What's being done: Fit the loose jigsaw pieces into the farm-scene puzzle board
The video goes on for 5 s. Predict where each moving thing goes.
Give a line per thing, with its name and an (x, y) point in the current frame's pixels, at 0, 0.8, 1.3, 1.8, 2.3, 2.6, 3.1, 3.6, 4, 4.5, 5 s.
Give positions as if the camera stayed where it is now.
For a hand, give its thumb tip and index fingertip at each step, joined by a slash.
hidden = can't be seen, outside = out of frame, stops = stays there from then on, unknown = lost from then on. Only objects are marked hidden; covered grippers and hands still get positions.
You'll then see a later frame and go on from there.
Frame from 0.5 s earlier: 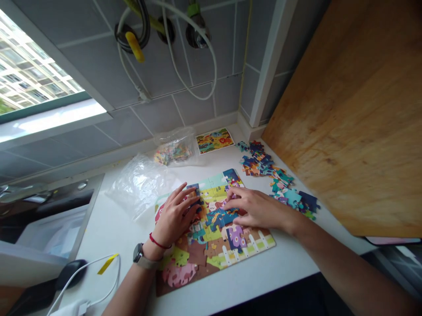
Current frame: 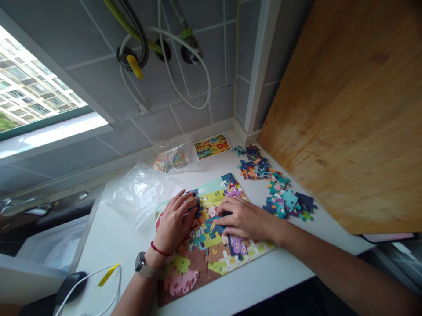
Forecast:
joined blue jigsaw pieces with yellow pattern: (216, 225) (208, 218) (202, 201) (200, 195) (208, 190) (209, 191) stops
dark blue corner jigsaw piece: (228, 179) (228, 179) (228, 179) (228, 179) (228, 179) (227, 179) (227, 180) (226, 179) (227, 180) (224, 186) (221, 184)
left hand: (193, 208)/(198, 201) (185, 218)/(189, 208) (182, 216)/(185, 206) (192, 214)/(194, 205) (209, 194)/(209, 186) (209, 195)/(210, 187) (214, 198)/(213, 192) (212, 200)/(214, 194) (212, 200)/(211, 189) stops
right hand: (223, 234)/(217, 226) (213, 223)/(210, 216) (207, 204)/(203, 201) (228, 166)/(224, 164) (232, 179)/(224, 176) (231, 182)/(222, 178) (231, 183)/(222, 179) (229, 181)/(222, 177) (227, 184)/(220, 180) (223, 196)/(213, 185) (219, 188)/(212, 183)

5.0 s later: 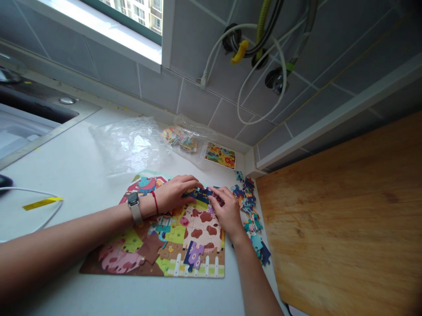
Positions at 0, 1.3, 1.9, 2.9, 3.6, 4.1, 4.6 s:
joined blue jigsaw pieces with yellow pattern: (200, 195) (197, 191) (200, 191) (202, 190) (208, 190) stops
dark blue corner jigsaw piece: (212, 193) (212, 195) (215, 191) (218, 192) (221, 194) (222, 195) (225, 193)
right hand: (210, 196)/(207, 187) (203, 194)/(203, 195) (202, 198)/(199, 192) (218, 195)/(214, 187) (220, 195)/(214, 187) (218, 195)/(214, 186) (222, 197)/(213, 192)

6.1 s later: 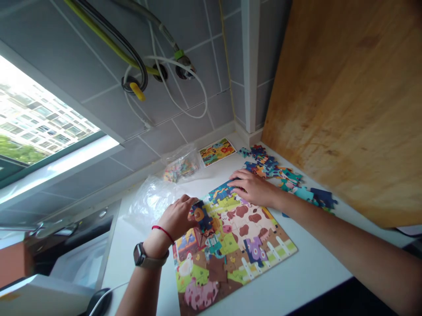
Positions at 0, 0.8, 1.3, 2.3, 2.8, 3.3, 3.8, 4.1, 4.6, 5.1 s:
brown jigsaw piece: (218, 269) (218, 269) (218, 269) (218, 269) (218, 269) (218, 269) (218, 269) (220, 264) (223, 230) (230, 227)
blue jigsaw piece with orange shell: (200, 213) (203, 207) stops
left hand: (195, 224)/(199, 203) (198, 214)/(205, 198) (201, 212)/(208, 196) (201, 212)/(208, 198) (199, 214)/(207, 200) (201, 216)/(202, 205) (215, 268)/(217, 247) (216, 268)/(215, 247) (211, 229)/(217, 219) (226, 233)/(228, 228)
right hand: (233, 188)/(226, 187) (232, 192)/(225, 191) (232, 193)/(225, 192) (232, 191)/(225, 187) (232, 192)/(226, 188) (231, 192)/(225, 186) (231, 192)/(225, 186) (231, 192)/(225, 187) (231, 192)/(225, 186) (241, 164)/(237, 165)

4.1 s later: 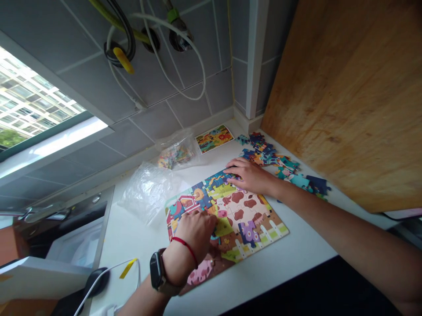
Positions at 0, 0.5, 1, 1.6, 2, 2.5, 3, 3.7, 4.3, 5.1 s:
light purple patterned jigsaw piece: hidden hidden (241, 183) (245, 187) (230, 189) (226, 188) stops
brown jigsaw piece: (214, 246) (218, 215) (225, 212) (234, 216) (229, 211) stops
blue and teal jigsaw piece: hidden hidden hidden hidden hidden hidden hidden hidden (249, 154) (240, 154)
left hand: (210, 249)/(210, 230) (207, 213)/(212, 205) (221, 218)/(223, 213) (236, 213)/(231, 214) (220, 190)/(223, 187) (220, 192)/(226, 190) (220, 192)/(225, 191) (220, 192)/(224, 191) (220, 192)/(224, 190) (223, 194)/(227, 189)
right hand: (228, 179)/(221, 174) (227, 179)/(221, 173) (239, 150)/(235, 152) (249, 191)/(250, 180) (237, 193)/(233, 184) (234, 190)/(228, 186) (242, 159)/(240, 156) (240, 164)/(237, 160) (250, 152)/(250, 143) (241, 160)/(238, 151)

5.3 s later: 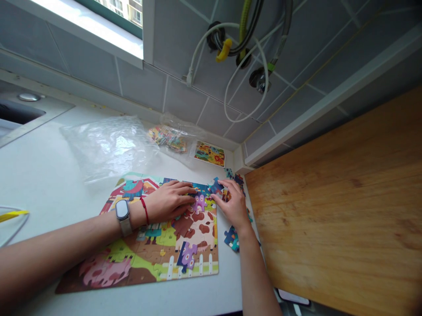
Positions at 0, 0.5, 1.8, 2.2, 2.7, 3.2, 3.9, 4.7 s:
light purple patterned jigsaw piece: (199, 203) (199, 203) (190, 204) stops
brown jigsaw piece: (183, 225) (183, 225) (183, 225) (183, 225) (182, 225) (189, 197) (183, 204) (163, 219)
blue and teal jigsaw piece: (216, 187) (208, 193) (199, 202) (203, 201) stops
left hand: (189, 205)/(195, 204) (190, 202)/(195, 201) (191, 200)/(191, 202) (193, 211)/(191, 208) (172, 234)/(181, 215) (185, 198)/(176, 196) (183, 184)/(173, 191) (151, 226)/(160, 216)
right hand: (214, 193)/(217, 182) (206, 199)/(208, 187) (202, 196)/(198, 195) (206, 192)/(203, 190) (204, 192)/(204, 186) (207, 192)/(205, 189) (190, 204)/(193, 195) (173, 214)/(169, 213)

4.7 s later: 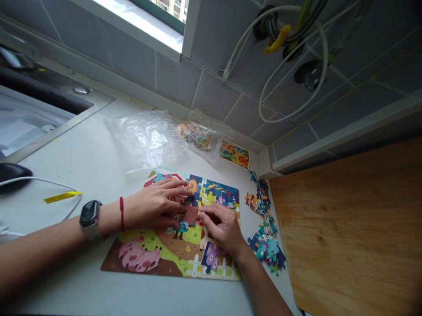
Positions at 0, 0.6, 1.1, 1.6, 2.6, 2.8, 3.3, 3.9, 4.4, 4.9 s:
left hand: (178, 221)/(186, 213) (179, 230)/(184, 224) (181, 229)/(186, 222) (183, 210)/(191, 200) (192, 205)/(203, 185) (192, 206)/(201, 189) (192, 206)/(201, 191) (176, 175)/(189, 177) (169, 190)/(180, 165) (172, 184)/(177, 171)
right hand: (201, 213)/(197, 211) (263, 190)/(260, 190) unknown

